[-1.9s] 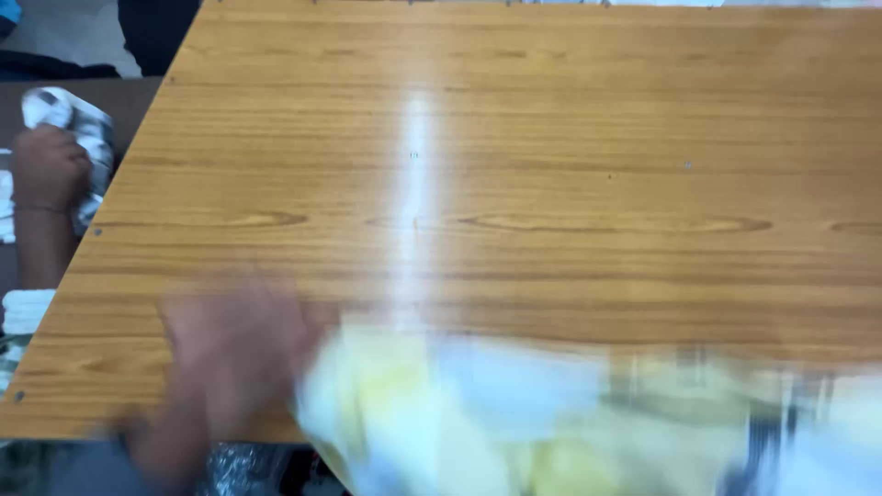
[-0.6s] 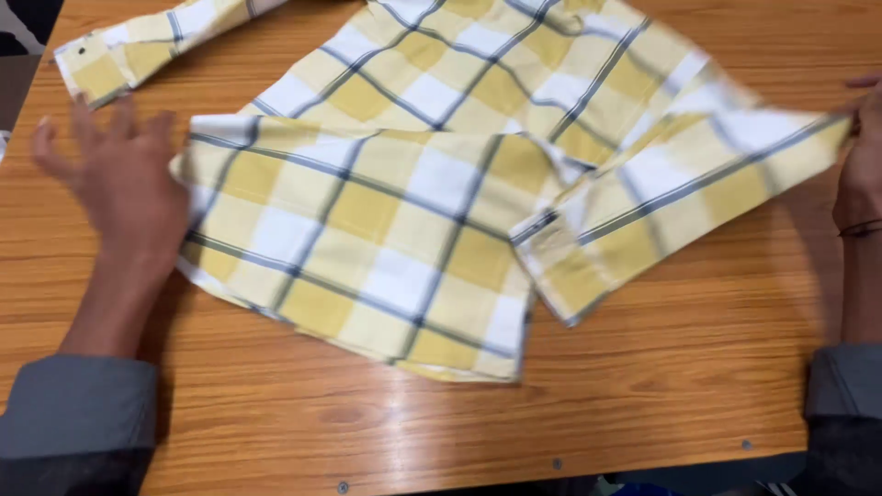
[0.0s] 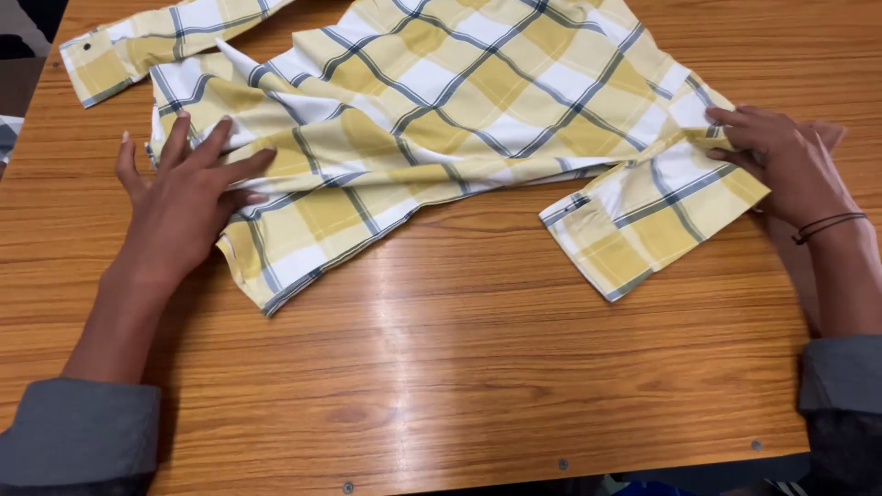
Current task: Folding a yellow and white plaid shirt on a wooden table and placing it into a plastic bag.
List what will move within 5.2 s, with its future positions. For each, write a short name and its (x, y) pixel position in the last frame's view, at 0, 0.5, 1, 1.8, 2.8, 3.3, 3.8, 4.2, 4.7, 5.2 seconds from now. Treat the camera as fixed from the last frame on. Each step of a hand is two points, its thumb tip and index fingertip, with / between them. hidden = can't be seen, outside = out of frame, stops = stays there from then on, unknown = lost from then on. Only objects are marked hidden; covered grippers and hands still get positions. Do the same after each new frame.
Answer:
yellow and white plaid shirt: (448, 110) (426, 122) (418, 276) (456, 235) (453, 229) (465, 224) (465, 242) (466, 235) (468, 240) (464, 231)
left hand: (266, 204)/(284, 163) (344, 299)/(362, 269) (235, 328)/(238, 276) (305, 179)/(301, 129) stops

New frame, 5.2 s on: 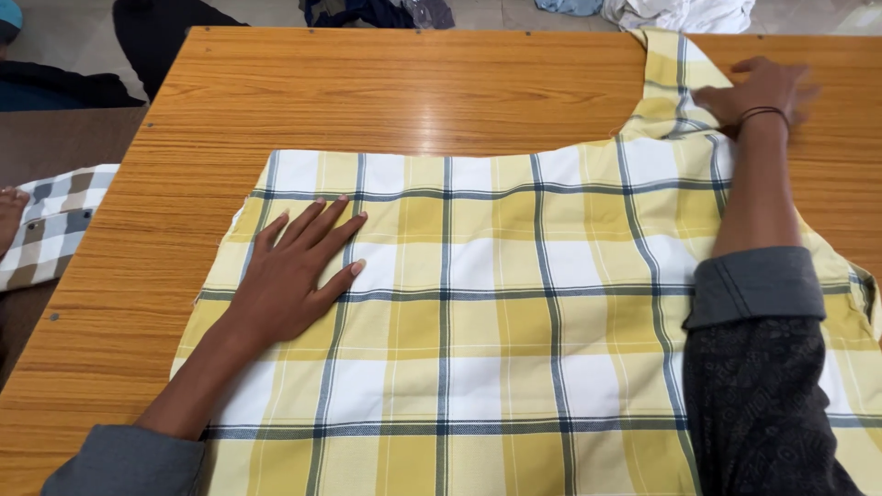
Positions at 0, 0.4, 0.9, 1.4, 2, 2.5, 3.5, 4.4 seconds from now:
yellow and white plaid shirt: (503, 320) (504, 319) (505, 311) (505, 309) (507, 318) (508, 314) (496, 253) (502, 263)
left hand: (358, 268)/(359, 217) (359, 267)/(360, 216) (355, 265)/(359, 216) (356, 264)/(360, 215) (357, 262)/(357, 211) (356, 255)/(353, 206) (425, 165)/(421, 146) (329, 161)/(321, 128)
right hand: (701, 79)/(743, 44) (661, 60)/(664, 60) unknown

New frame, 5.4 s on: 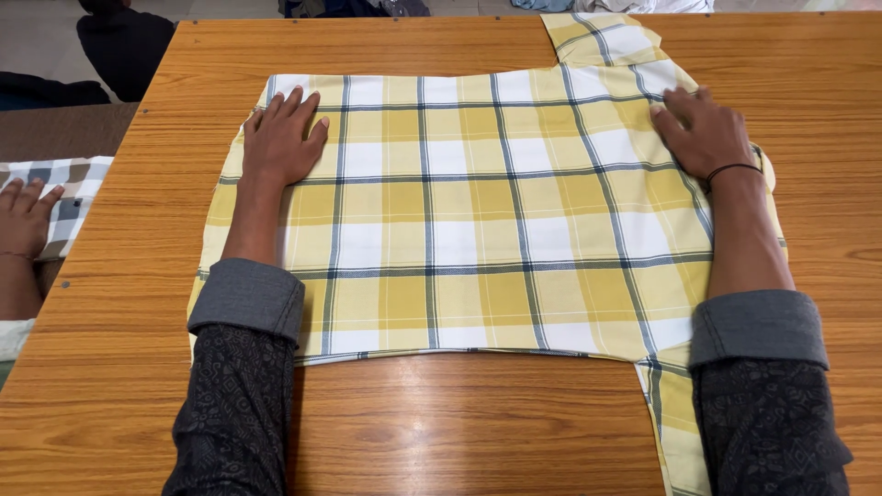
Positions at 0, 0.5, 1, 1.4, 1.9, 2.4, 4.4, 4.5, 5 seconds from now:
yellow and white plaid shirt: (489, 214) (492, 200) (492, 204) (500, 212) (498, 200) (498, 200) (502, 197) (505, 195) (475, 185)
left hand: (323, 123)/(315, 95) (325, 114)/(311, 82) (349, 224)/(343, 178) unknown
right hand: (654, 113)/(670, 91) (701, 149)/(704, 138) (728, 188)/(755, 143) (763, 191)/(804, 154) (724, 197)/(750, 153) (690, 213)/(715, 164) outside/(843, 166) (820, 149)/(824, 120) (766, 148)/(758, 121)

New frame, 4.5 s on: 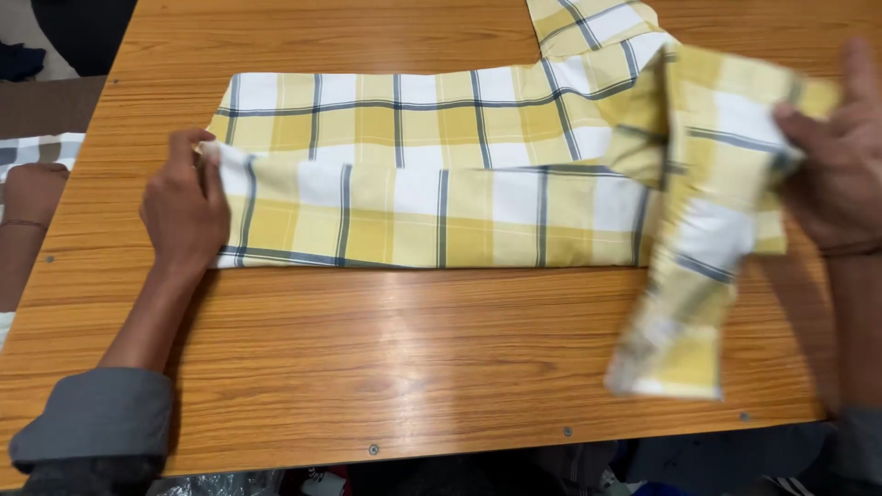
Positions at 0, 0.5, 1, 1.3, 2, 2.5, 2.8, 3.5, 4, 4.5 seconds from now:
yellow and white plaid shirt: (475, 172) (452, 165) (458, 167) (464, 167) (469, 175) (462, 170) (467, 172) (466, 171) (460, 172) (456, 168)
left hand: (204, 146)/(197, 137) (537, 317)/(549, 277) (416, 164)/(414, 156) (189, 137)/(209, 147) (212, 205)/(215, 182) (188, 178)/(191, 155) (208, 194)/(209, 174) (207, 207)/(206, 189) (193, 207)/(175, 186) (544, 245)/(560, 193)
right hand: (792, 120)/(797, 91) (740, 120)/(733, 93) (763, 132)/(786, 73) (632, 235)/(673, 165) (687, 255)/(651, 222) (698, 253)/(656, 243) (665, 279)/(645, 247) (681, 270)/(666, 256) (680, 254)/(715, 266) (570, 230)/(554, 188)

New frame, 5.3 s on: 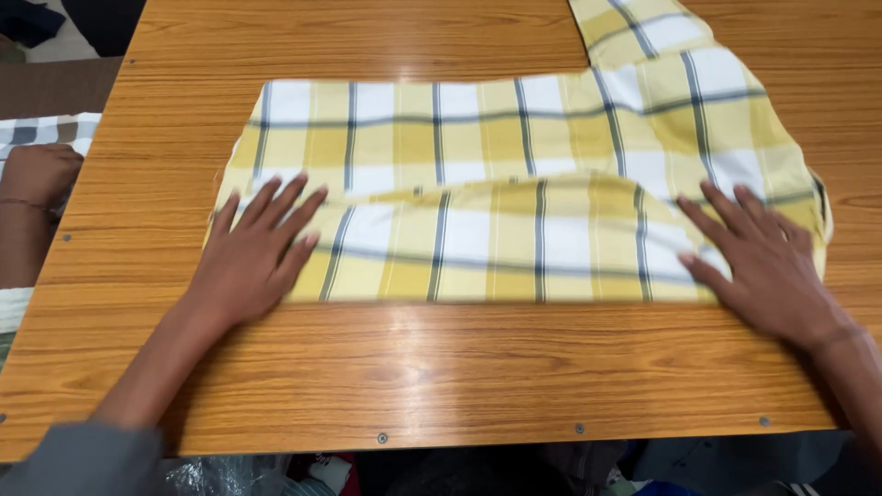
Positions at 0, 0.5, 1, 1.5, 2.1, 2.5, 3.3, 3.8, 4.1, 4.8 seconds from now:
yellow and white plaid shirt: (517, 190) (507, 224) (492, 225) (495, 225) (496, 227) (492, 225) (507, 233) (508, 250) (512, 234) (495, 248)
left hand: (313, 237)/(319, 190) (379, 174)/(388, 130) (307, 138)/(298, 98) (262, 110)/(258, 92) (253, 113)/(252, 87) (260, 113)/(250, 76) (180, 161)/(157, 122) (321, 247)/(342, 214) (430, 259)/(449, 210) (521, 54)/(527, 47)
right hand: (682, 261)/(682, 200) (655, 113)/(647, 73) (672, 111)/(671, 82) (696, 98)/(699, 71) (695, 103)/(695, 92) (696, 100)/(702, 85) (834, 169)/(814, 175) (697, 245)/(707, 227) (619, 206)/(620, 163) (695, 200)/(671, 176)

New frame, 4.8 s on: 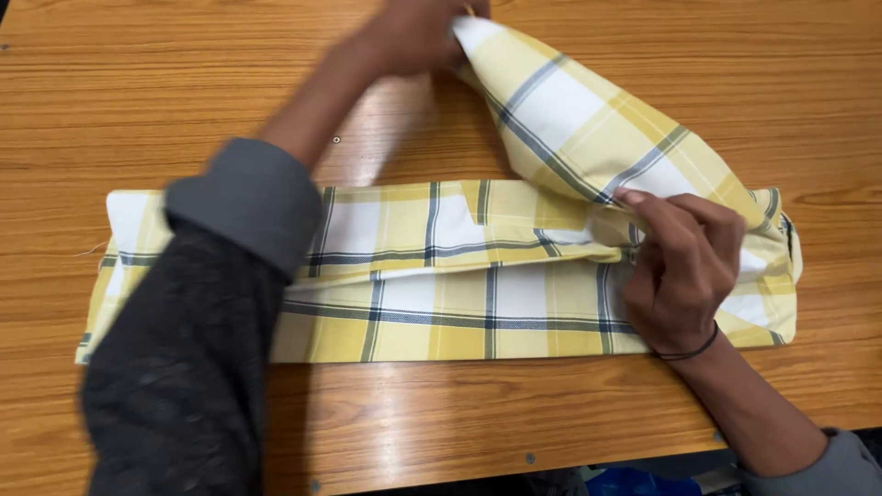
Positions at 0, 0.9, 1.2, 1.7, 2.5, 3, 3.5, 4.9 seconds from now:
yellow and white plaid shirt: (448, 269) (449, 264) (445, 270) (445, 272) (470, 265) (456, 161) (469, 193) (463, 185)
left hand: (472, 48)/(480, 40) (149, 229)/(146, 190) (137, 223)/(132, 202) (115, 235)/(99, 223) (322, 293)/(338, 217) (436, 348)/(400, 256) (481, 437)/(501, 349) (355, 289)/(412, 269)
right hand: (656, 222)/(629, 199) (557, 254)/(555, 202) (556, 254)/(562, 185) (572, 236)/(574, 185) (577, 252)/(584, 185) (568, 28)/outside (482, 197)/(476, 138) (479, 267)/(458, 206)

